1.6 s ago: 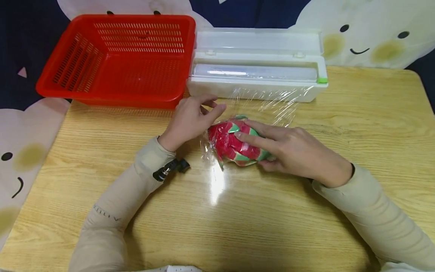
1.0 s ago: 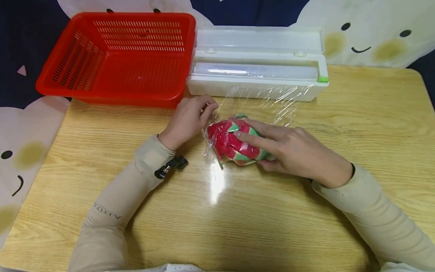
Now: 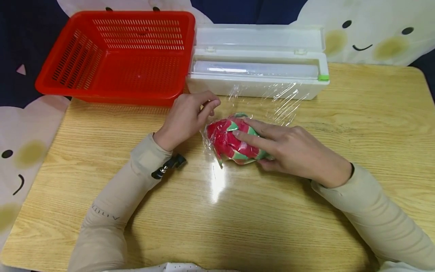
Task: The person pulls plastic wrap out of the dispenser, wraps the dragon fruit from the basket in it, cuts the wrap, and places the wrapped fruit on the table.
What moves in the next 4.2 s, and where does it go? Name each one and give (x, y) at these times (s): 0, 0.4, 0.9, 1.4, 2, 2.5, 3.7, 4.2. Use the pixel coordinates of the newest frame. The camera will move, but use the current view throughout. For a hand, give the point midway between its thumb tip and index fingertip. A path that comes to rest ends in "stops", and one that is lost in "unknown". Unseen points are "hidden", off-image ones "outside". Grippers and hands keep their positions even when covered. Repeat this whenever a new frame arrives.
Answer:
left hand: (221, 105) (228, 111) (235, 127) (235, 136) (232, 139) stops
right hand: (249, 151) (249, 151) (249, 152) (249, 153) (263, 130) (299, 100) (299, 104) (305, 103)

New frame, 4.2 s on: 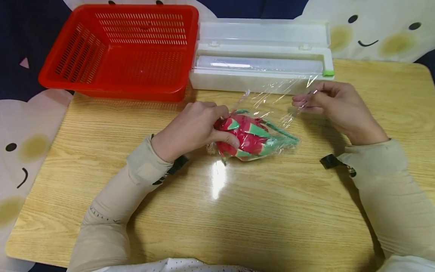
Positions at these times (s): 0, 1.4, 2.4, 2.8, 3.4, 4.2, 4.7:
clear plastic wrap sheet: (264, 117) (261, 125) (255, 136) (251, 137) stops
right hand: (309, 99) (315, 130) (294, 159) (277, 171) (271, 162) (263, 170) (274, 146)

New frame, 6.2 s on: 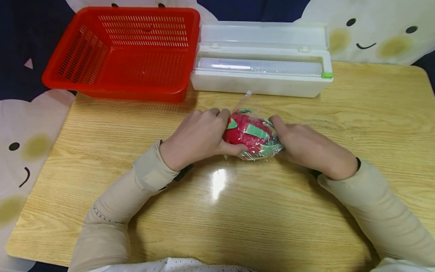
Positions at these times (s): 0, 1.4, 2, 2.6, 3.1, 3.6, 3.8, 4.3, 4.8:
left hand: (237, 137) (242, 96) (270, 100) (254, 96) (253, 113) (253, 124) (257, 126) (259, 128) (255, 122)

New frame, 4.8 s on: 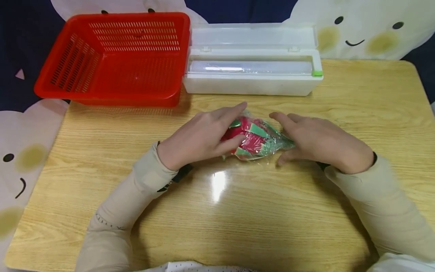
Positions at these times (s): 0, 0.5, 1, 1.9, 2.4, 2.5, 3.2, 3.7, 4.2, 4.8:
clear plastic wrap sheet: (251, 138) (250, 137) (251, 139) (248, 139) (241, 135) stops
left hand: (247, 123) (250, 129) (252, 136) (253, 137) (222, 114) (217, 121) (227, 136) (226, 141) (228, 140) (225, 144)
right hand: (272, 139) (253, 135) (252, 136) (248, 141) stops

